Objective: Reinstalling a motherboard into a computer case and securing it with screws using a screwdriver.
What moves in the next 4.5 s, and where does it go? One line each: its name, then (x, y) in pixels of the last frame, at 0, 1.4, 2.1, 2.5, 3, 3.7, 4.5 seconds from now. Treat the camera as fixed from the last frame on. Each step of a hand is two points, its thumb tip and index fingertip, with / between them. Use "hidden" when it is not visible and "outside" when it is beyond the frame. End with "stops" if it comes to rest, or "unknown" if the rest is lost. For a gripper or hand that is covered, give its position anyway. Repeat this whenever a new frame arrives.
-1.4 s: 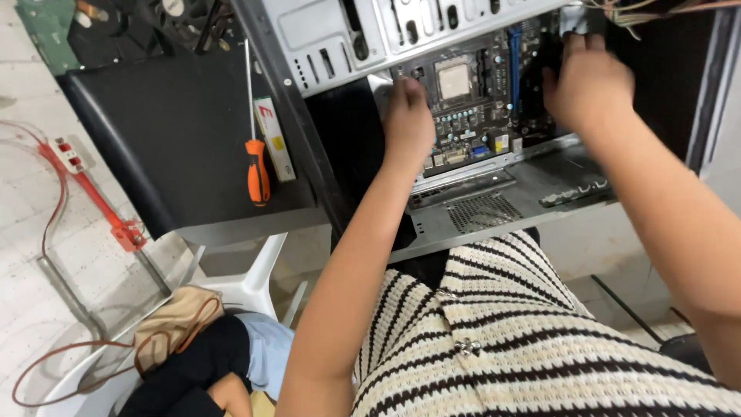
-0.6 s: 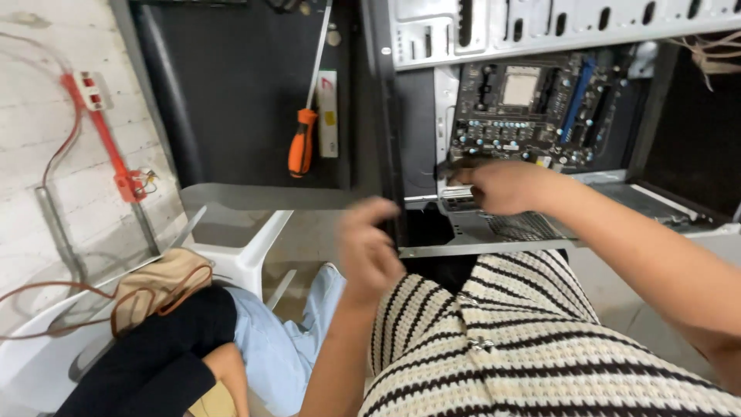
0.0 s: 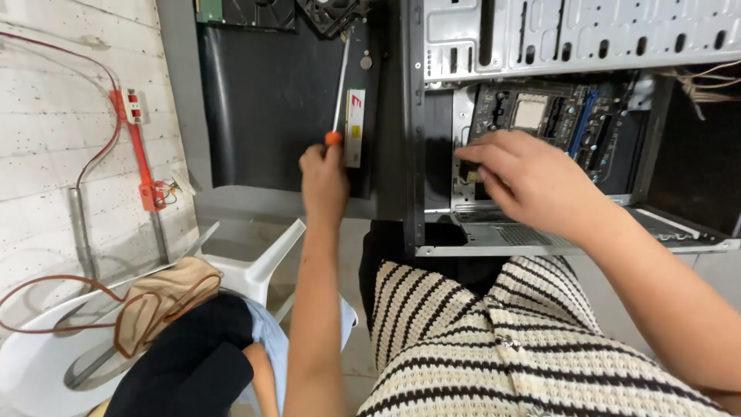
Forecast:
orange-handled screwdriver: (335, 137) (497, 187) (514, 170) (506, 212) (513, 186) (590, 159) (516, 165)
left hand: (340, 159)/(334, 159) (447, 245)/(442, 249) (449, 241)/(444, 243) (451, 242)/(444, 242) (449, 238)/(444, 242) (465, 235)/(453, 232) (463, 229)/(454, 231)
right hand: (480, 171)/(463, 156) (584, 210)/(544, 184) (616, 209)/(569, 177) (603, 218)/(542, 205) (609, 196)/(560, 177) (530, 177)/(529, 174) (476, 187)/(478, 183)

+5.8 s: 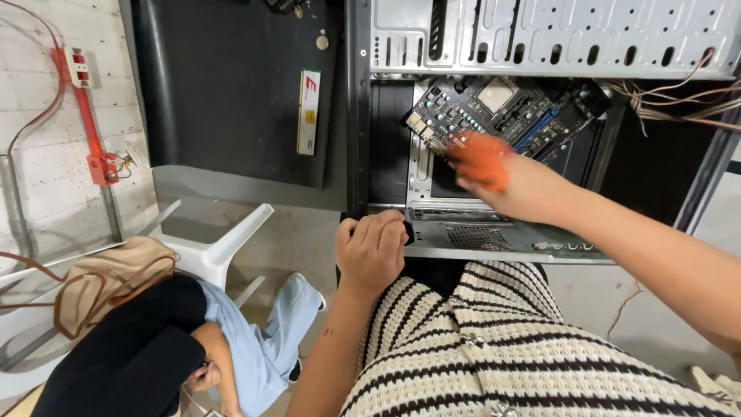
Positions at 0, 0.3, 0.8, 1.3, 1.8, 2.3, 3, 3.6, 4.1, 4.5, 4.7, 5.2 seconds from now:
orange-handled screwdriver: (477, 164) (466, 201) (456, 187) (457, 201) (452, 193) (444, 195) (436, 190) (384, 207) (255, 109) (267, 93) stops
black motherboard: (507, 123) (507, 123) (507, 123) (507, 123) (507, 123) (507, 123) (507, 123) (507, 123) (506, 124) (505, 126) (485, 130) (474, 129)
left hand: (405, 234)/(399, 233) (406, 231)/(400, 232) (407, 231)/(402, 231) (409, 231)/(402, 230) (409, 232)/(401, 230) (408, 232)/(400, 231) (409, 235)/(401, 237) (334, 214)/(361, 207) (267, 106)/(260, 127) (277, 95)/(245, 101) (386, 119)/(391, 97) (433, 107)/(425, 106)
right hand: (464, 183)/(468, 184) (495, 206)/(479, 200) (488, 204)/(468, 193) (497, 218)/(470, 218) (508, 195)/(466, 187) (489, 190)/(464, 188) (469, 187)/(467, 193) (410, 258)/(399, 227) (447, 188)/(455, 154) (554, 173)/(563, 160) (559, 141)/(592, 129) (566, 116)/(602, 130)

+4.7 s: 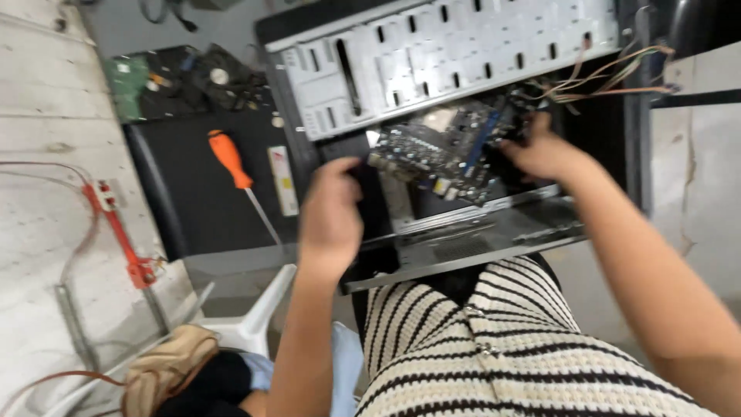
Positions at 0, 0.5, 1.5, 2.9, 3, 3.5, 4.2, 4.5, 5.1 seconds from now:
black motherboard: (449, 146) (441, 148) (436, 168) stops
left hand: (324, 182)/(326, 162) (382, 148)/(378, 148) (392, 199)/(383, 204) (381, 154)/(374, 162) (381, 153)/(375, 160) (382, 159)/(377, 153) (375, 156)/(378, 157) (375, 156)/(376, 159) (371, 159)/(373, 161)
right hand: (500, 143)/(529, 123) (505, 117)/(546, 117) (491, 114)/(507, 110) (483, 142)/(506, 111) (481, 150)/(506, 110) (491, 147)/(513, 109) stops

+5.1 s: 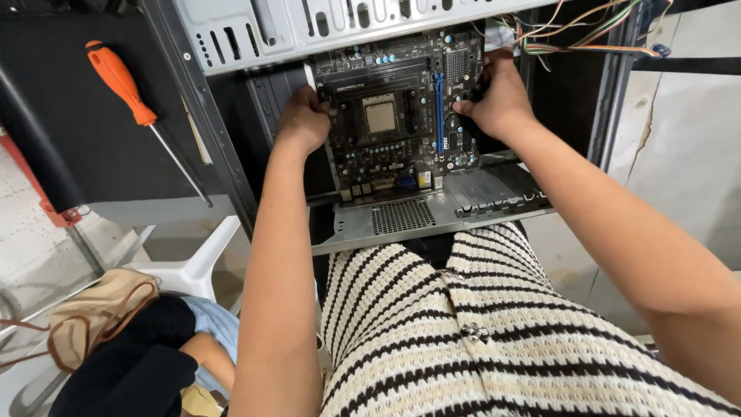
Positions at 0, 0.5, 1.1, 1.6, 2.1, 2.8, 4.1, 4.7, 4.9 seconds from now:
orange-handled screwdriver: (146, 117) (146, 117) (146, 117) (146, 117) (146, 117) (146, 117) (138, 136) (436, 205) (445, 210)
black motherboard: (399, 123) (400, 123) (401, 124) (395, 122) (391, 130) (393, 129) (387, 144) stops
left hand: (316, 108)/(317, 111) (324, 109)/(323, 112) (332, 107)/(313, 104) (345, 267)/(328, 289) (360, 237)/(347, 190) (366, 225)/(347, 197) (213, 301)/(218, 294) (183, 260)/(198, 252) (212, 263)/(228, 253)
right hand: (453, 105)/(480, 68) (451, 114)/(480, 65) (452, 115)/(480, 66) (437, 101)/(454, 57) (351, 99)/(372, 59) (364, 86)/(378, 60) (135, 103)/(126, 109) (488, 230)/(457, 189) (497, 232)/(468, 194)

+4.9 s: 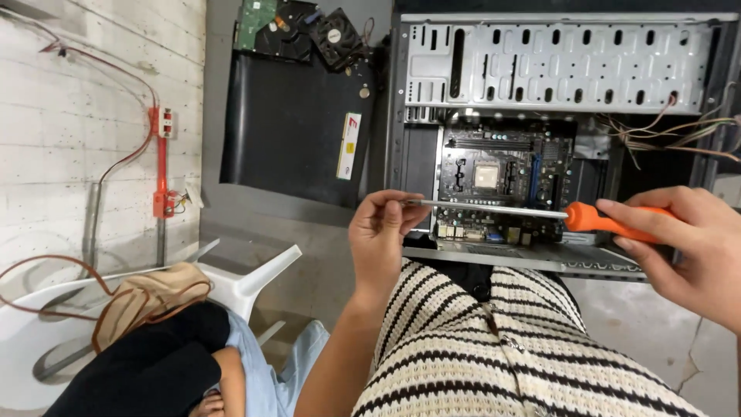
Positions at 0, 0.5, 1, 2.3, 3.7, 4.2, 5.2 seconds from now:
orange-handled screwdriver: (577, 215) (623, 221) (590, 240) (565, 219) (450, 172) stops
black motherboard: (504, 182) (504, 182) (504, 184) (504, 185) (489, 189) stops
small metal screw: (410, 202) (506, 158) (475, 210) (464, 175) hidden hidden hidden
left hand: (395, 201)/(405, 199) (414, 263)/(419, 263) (436, 222)/(438, 219) (421, 227)/(436, 218) (419, 233)/(425, 230) (432, 230)/(428, 220) (431, 232)/(430, 226)
right hand: (625, 236)/(606, 198) (652, 250)/(649, 217) (630, 261)/(614, 231) (594, 239)/(589, 214) (462, 174)/(461, 162) (463, 173)/(466, 163) (463, 170)/(468, 162)

